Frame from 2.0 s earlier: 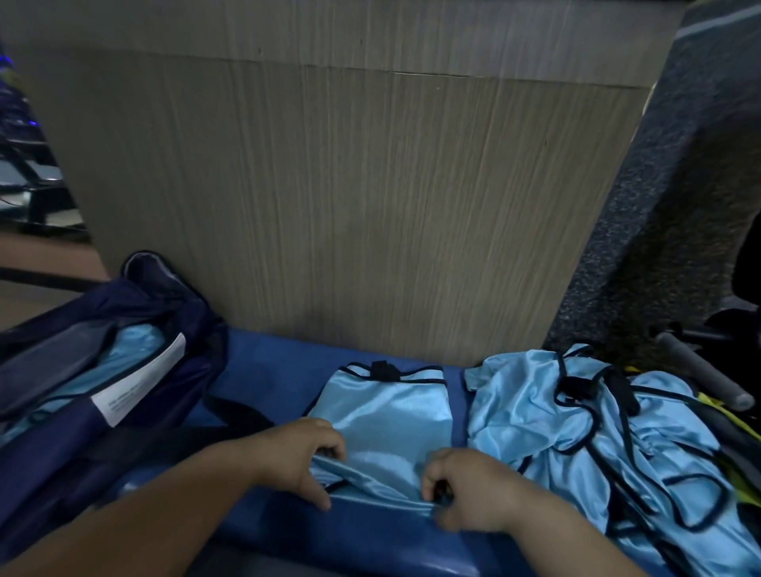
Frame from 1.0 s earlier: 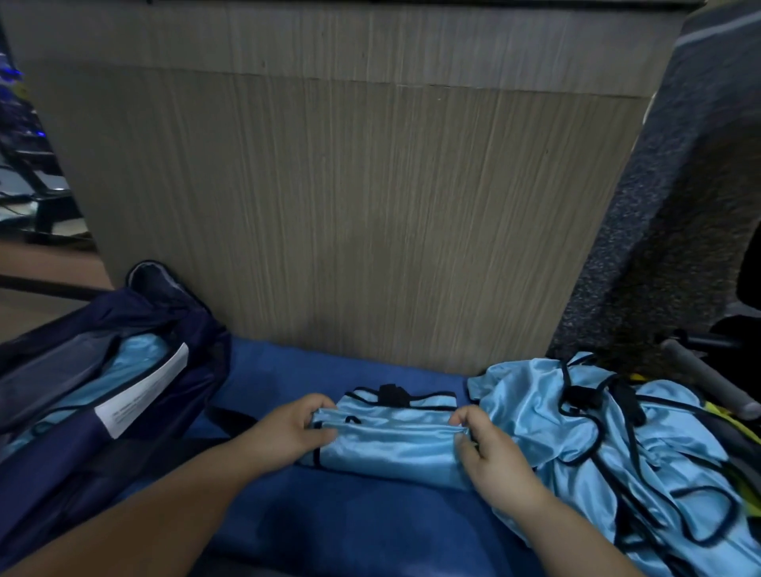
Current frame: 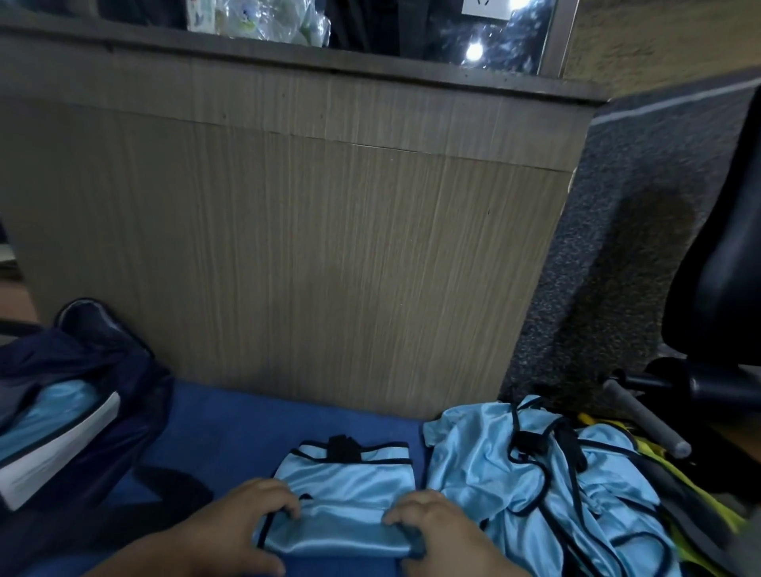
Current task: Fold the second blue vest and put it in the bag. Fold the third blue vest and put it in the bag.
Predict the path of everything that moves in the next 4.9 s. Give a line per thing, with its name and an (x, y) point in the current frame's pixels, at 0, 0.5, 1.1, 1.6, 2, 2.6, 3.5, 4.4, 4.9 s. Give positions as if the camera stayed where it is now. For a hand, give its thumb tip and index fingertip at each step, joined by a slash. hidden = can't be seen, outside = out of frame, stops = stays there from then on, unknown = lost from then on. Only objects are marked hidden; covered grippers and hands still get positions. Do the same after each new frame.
light blue vest with black trim: (345, 502) (347, 491) (346, 488) (342, 514) (350, 515) (281, 465) (13, 421) (29, 426) (29, 426)
left hand: (292, 564)/(306, 511) (293, 511)/(302, 505) (292, 489)/(300, 487) (298, 484)/(293, 488) (332, 495)/(329, 472) (261, 464)/(236, 462) outside (238, 437)/(235, 433) (459, 496)/(451, 470)
right hand: (394, 555)/(373, 542) (392, 524)/(381, 509) (394, 514)/(389, 504) (390, 490)/(403, 497) (389, 493)/(411, 499) (318, 434)/(327, 444) outside/(12, 417) (254, 443)/(261, 428) (467, 495)/(465, 457)

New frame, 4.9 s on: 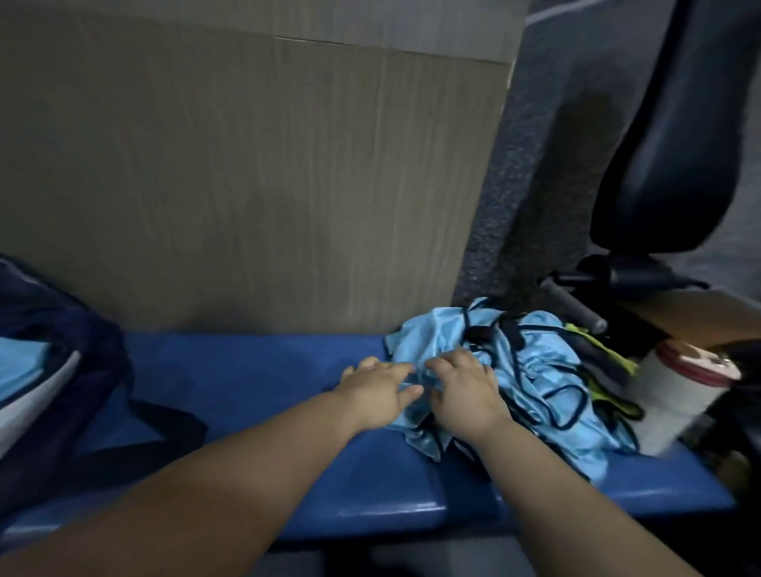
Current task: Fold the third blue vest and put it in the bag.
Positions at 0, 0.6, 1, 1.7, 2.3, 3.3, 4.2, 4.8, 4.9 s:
light blue vest with black trim: (434, 363) (434, 368) (409, 387) (341, 397) (331, 406) (351, 417) (349, 442) (363, 424) (360, 418)
left hand: (422, 384)/(413, 366) (423, 347)/(419, 359) (386, 373)/(388, 375) (289, 366)/(293, 389) (284, 402)/(277, 401) (300, 388)/(307, 379) (310, 372)/(309, 409) (287, 358)/(284, 369) (263, 333)/(265, 341)
right hand: (428, 383)/(425, 354) (431, 388)/(437, 392) (356, 412)/(358, 407) (357, 425)/(368, 388) (386, 398)/(384, 358) (391, 376)/(420, 389) (373, 415)/(373, 402) (448, 366)/(455, 368) (467, 346)/(466, 344)

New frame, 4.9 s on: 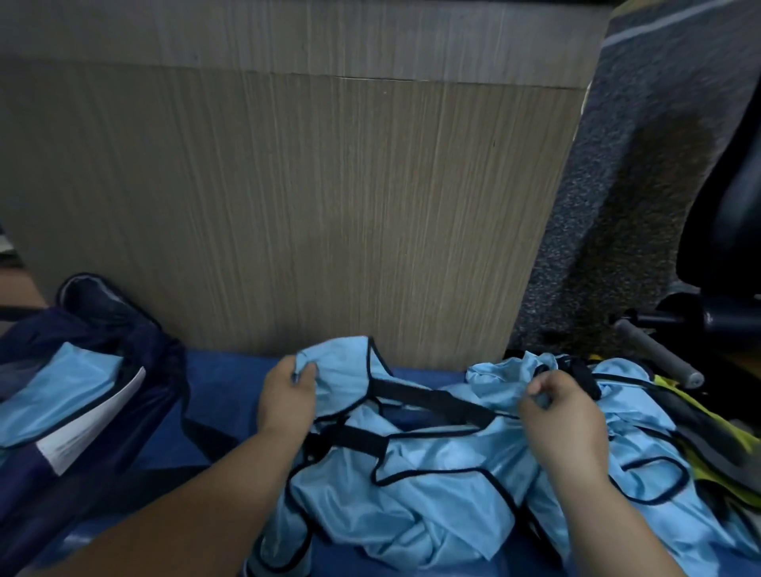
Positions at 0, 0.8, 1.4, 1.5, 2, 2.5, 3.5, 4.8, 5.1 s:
light blue vest with black trim: (404, 464) (406, 493) (400, 506) (401, 506) (404, 504) (413, 507) (408, 499) (402, 488) (406, 487)
left hand: (310, 362)/(311, 370) (378, 435)/(360, 440) (398, 435)/(397, 420) (392, 419)/(394, 428) (430, 394)/(433, 408) (393, 442)/(376, 415) (422, 408)/(419, 405) (400, 342)/(379, 355) (374, 327)/(369, 318)
right hand: (530, 396)/(529, 394) (456, 411)/(460, 427) (451, 437)/(452, 429) (473, 418)/(472, 411) (424, 437)/(430, 384) (512, 378)/(510, 378) (426, 396)/(430, 389) (476, 461)/(488, 436) (500, 394)/(497, 395)

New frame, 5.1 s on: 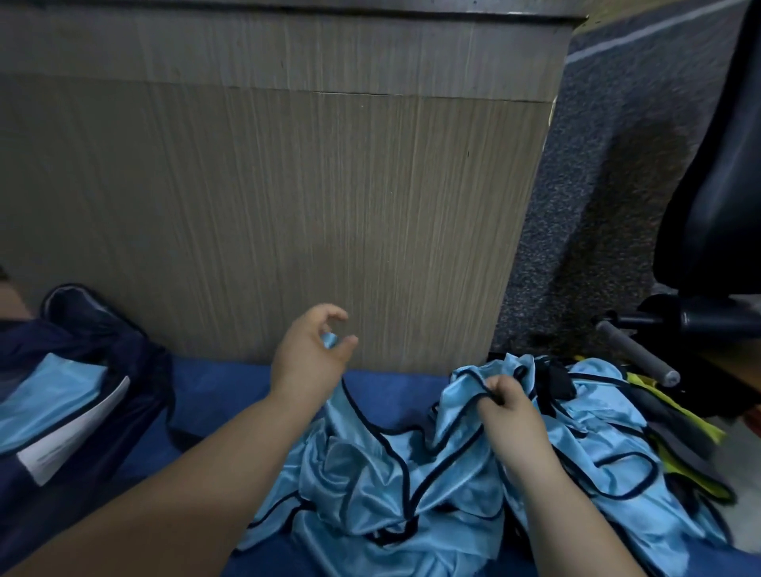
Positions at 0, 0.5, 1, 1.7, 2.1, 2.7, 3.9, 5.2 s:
light blue vest with black trim: (386, 488) (391, 501) (398, 501) (397, 500) (399, 497) (387, 485) (296, 267) (293, 276)
left hand: (355, 332)/(349, 323) (430, 403)/(426, 411) (412, 408)/(416, 404) (431, 421)/(419, 408) (417, 412)/(414, 406) (406, 388)/(403, 395) outside outside
right hand: (477, 395)/(474, 396) (416, 419)/(424, 402) (448, 380)/(447, 405) (448, 369)/(428, 396) (466, 365)/(465, 411) (426, 403)/(427, 372) outside outside

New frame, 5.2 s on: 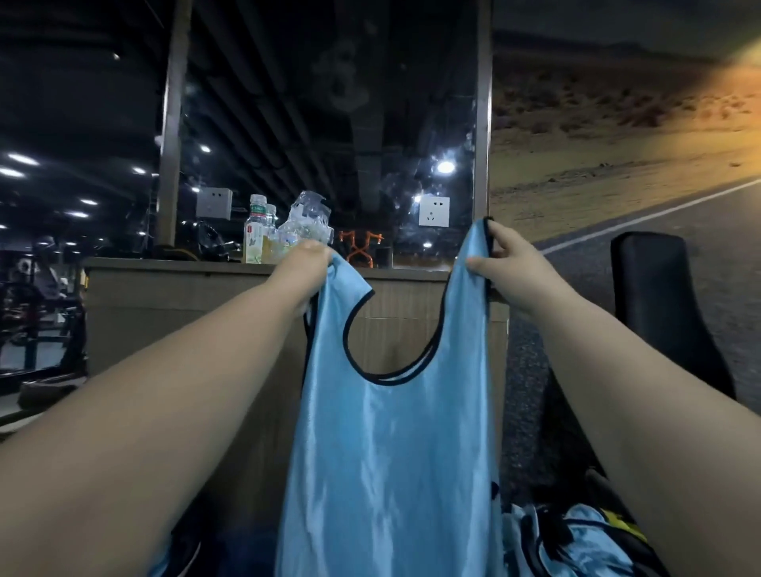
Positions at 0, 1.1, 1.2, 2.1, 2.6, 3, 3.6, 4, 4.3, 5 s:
light blue vest with black trim: (392, 452) (377, 469) (374, 469) (341, 462) (331, 466) (351, 472) (382, 482) (385, 506) (377, 511) (389, 500)
left hand: (323, 260)/(334, 264) (422, 285)/(416, 302) (407, 295)/(407, 302) (342, 262)/(347, 268) (336, 265)/(340, 269) (336, 276)/(341, 279) (347, 304)/(340, 305) (402, 317)/(392, 317) (419, 323)/(418, 326) (284, 308)/(283, 293)
right hand: (468, 259)/(487, 220) (405, 297)/(432, 236) (409, 308)/(420, 247) (366, 452)/(378, 428) (378, 390)/(357, 398) (417, 390)/(394, 381) (462, 364)/(442, 368) (422, 362)/(414, 331) (395, 333)/(402, 317) (512, 330)/(516, 339)

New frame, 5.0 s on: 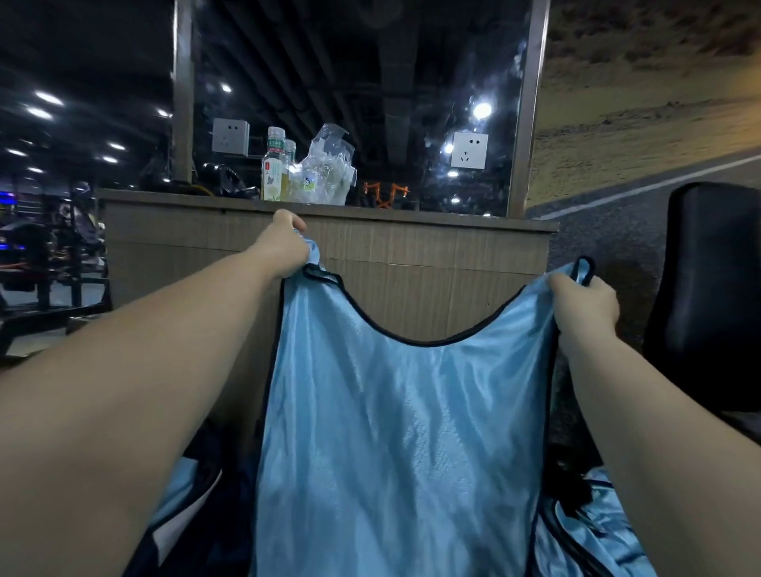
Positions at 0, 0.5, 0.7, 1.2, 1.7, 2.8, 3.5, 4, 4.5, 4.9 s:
light blue vest with black trim: (404, 446) (410, 441) (403, 444) (423, 416) (426, 416) (414, 394) (433, 433) (371, 461) (397, 459) (402, 465)
left hand: (300, 244)/(299, 230) (326, 262)/(327, 258) (393, 256)/(383, 245) (443, 234)/(441, 211) (452, 244)/(416, 206) (385, 351)/(395, 343) (391, 382)/(403, 363) (383, 368)/(397, 350) (395, 383)/(406, 361) (404, 370)/(405, 360)
right hand: (554, 279)/(558, 289) (526, 260)/(516, 272) (485, 242)/(487, 213) (446, 264)/(445, 205) (446, 229)/(444, 219) (531, 181)/(538, 186) (500, 243)/(500, 246) (401, 389)/(378, 338) (386, 392)/(392, 372) (410, 379)/(414, 376)

